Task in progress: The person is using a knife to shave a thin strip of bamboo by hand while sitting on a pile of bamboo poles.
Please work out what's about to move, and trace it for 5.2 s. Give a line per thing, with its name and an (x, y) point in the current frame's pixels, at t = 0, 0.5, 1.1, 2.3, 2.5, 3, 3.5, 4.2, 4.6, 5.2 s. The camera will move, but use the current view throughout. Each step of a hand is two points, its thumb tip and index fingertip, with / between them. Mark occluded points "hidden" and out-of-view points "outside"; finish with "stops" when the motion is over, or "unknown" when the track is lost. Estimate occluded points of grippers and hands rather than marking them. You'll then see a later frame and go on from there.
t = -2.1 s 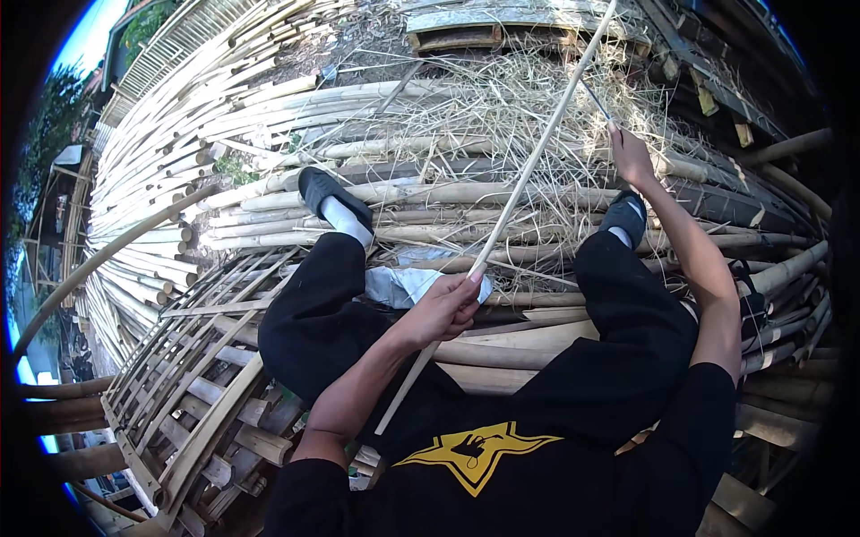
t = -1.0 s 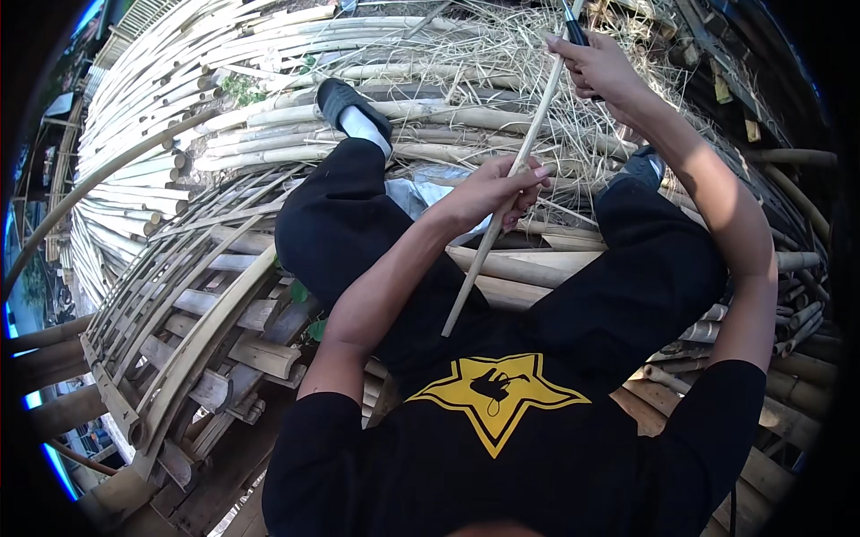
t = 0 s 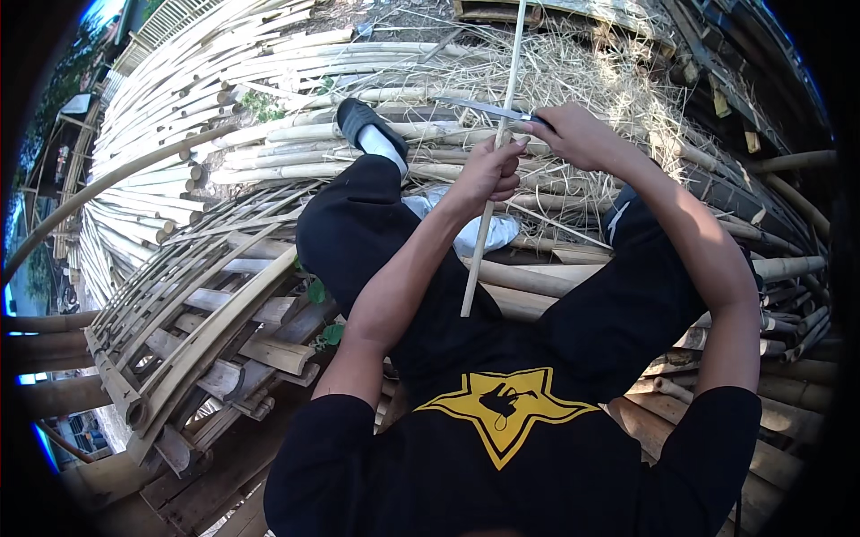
thin bamboo strip: (507, 105) (512, 104) (517, 113) (490, 103) (494, 106) (494, 127) (487, 113) (499, 107) (487, 111) (501, 110)
black-handled knife: (503, 111) (515, 126) (517, 136) (493, 119) (495, 122) (503, 118) (523, 93) (511, 115) (584, 51) (508, 126)
left hand: (523, 141)/(515, 153) (531, 158)/(511, 162) (531, 168)/(517, 160) (511, 147)/(487, 148) (514, 150)/(492, 151) (516, 153)/(492, 153) (505, 135)/(493, 152) (505, 132)/(498, 144) (500, 131)/(492, 149) (507, 150)/(498, 164)
right hand: (527, 124)/(548, 131) (542, 148)/(554, 142) (538, 149)/(556, 147) (527, 130)/(536, 129) (528, 133)/(537, 132) (538, 117)/(543, 111) (554, 109)/(564, 108) (544, 115)/(548, 112) (604, 78)/(613, 81) (537, 136)/(545, 134)

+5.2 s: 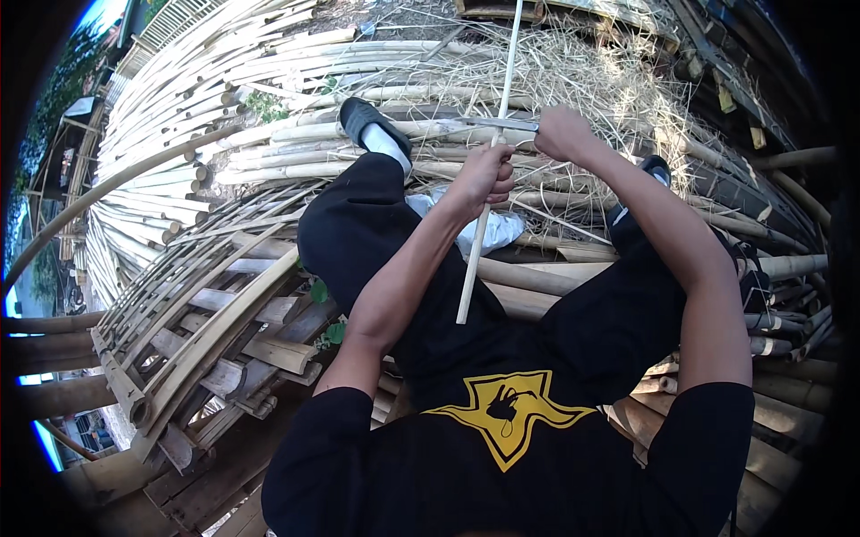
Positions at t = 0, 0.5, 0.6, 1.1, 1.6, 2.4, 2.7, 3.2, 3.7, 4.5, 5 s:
thin bamboo strip: (504, 107) (499, 106) (498, 107) (500, 99) (496, 102) (496, 111) (496, 114) (496, 118) (517, 129) (523, 120) (496, 110)
black-handled knife: (512, 124) (589, 67) (543, 87) (513, 111) (569, 72) (622, 47) (532, 90) (501, 137) (604, 55) (544, 81) (516, 129)
left hand: (511, 147)/(502, 161) (504, 133)/(498, 149) (502, 136)/(496, 152) (502, 132)/(496, 144) (501, 137)/(496, 151) (502, 144)/(491, 163) (498, 143)/(493, 163) (510, 156)/(498, 167) (527, 165)/(502, 181) (524, 146)/(518, 166) (503, 136)/(499, 147)
right hand: (541, 133)/(549, 130) (606, 88)/(616, 92) (573, 109)/(584, 109) (549, 113)/(556, 109) (597, 92)/(605, 92) (637, 75)/(641, 76) (567, 108)/(573, 108) (536, 151)/(545, 147) (623, 77)/(634, 83) (517, 93)/(535, 112) (542, 143)/(557, 147)

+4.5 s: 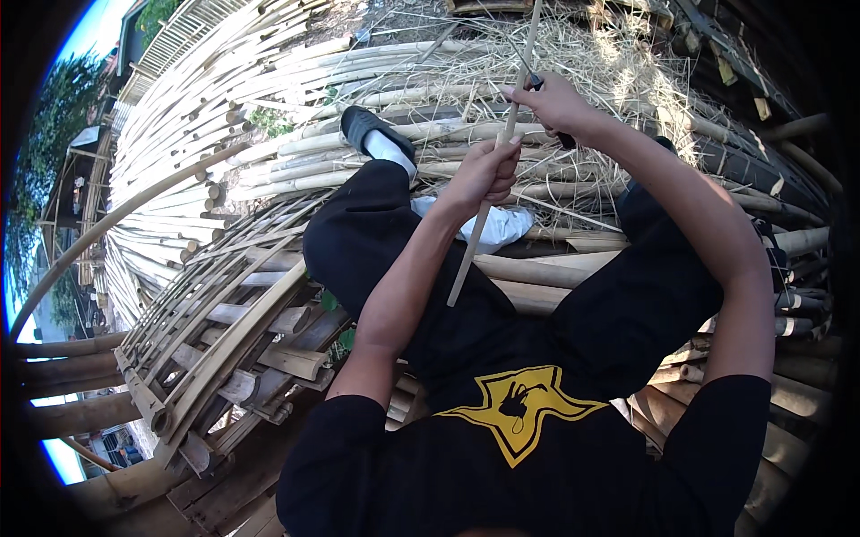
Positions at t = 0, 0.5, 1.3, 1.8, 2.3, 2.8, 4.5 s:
thin bamboo strip: (513, 114) (487, 107) (520, 120) (492, 111) (503, 108) (525, 127) (536, 200)
black-handled knife: (529, 72) (510, 124) (593, 66) (549, 90) (510, 124) (572, 71) (598, 101)
left hand: (517, 140)/(513, 161) (497, 132)/(495, 144) (514, 157)/(500, 162) (497, 135)/(500, 154) (504, 146)/(489, 153) (517, 166)/(505, 173) (513, 279)/(502, 285)
right hand: (503, 88)/(525, 104) (537, 136)/(553, 137) (615, 67)/(621, 67) (560, 108)/(563, 123) (548, 135)/(557, 132) (599, 80)/(608, 79) (621, 105)/(627, 105)

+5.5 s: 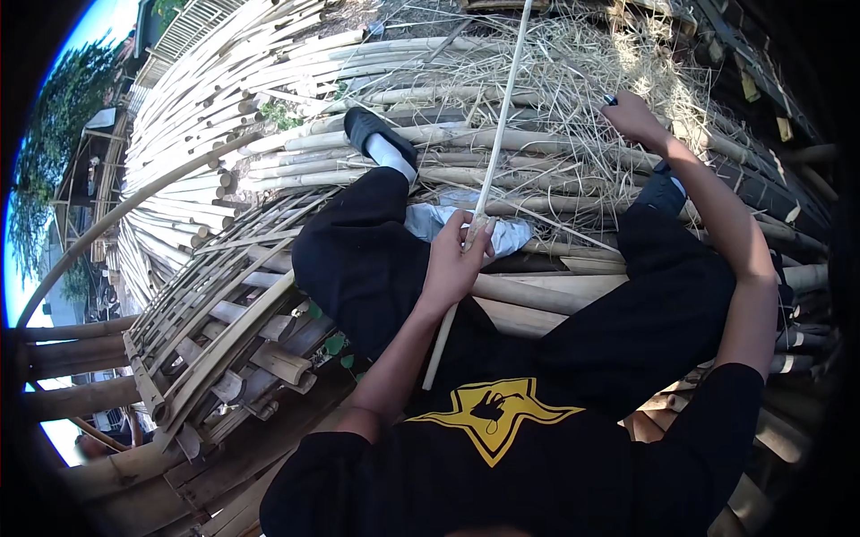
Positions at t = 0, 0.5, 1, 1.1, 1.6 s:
thin bamboo strip: (493, 161) (499, 142) (513, 133) (501, 142) (511, 158)
black-handled knife: (601, 94) (509, 162) (524, 154) (529, 127) (618, 39)
left hand: (492, 227)/(485, 229) (503, 202)/(496, 205) (516, 194)/(514, 206) (511, 190)/(510, 204) (512, 226)/(509, 235)
right hand: (596, 106)/(613, 120) (542, 164)/(553, 163) (556, 151)/(566, 145) (565, 128)/(576, 122) (630, 66)/(640, 70)

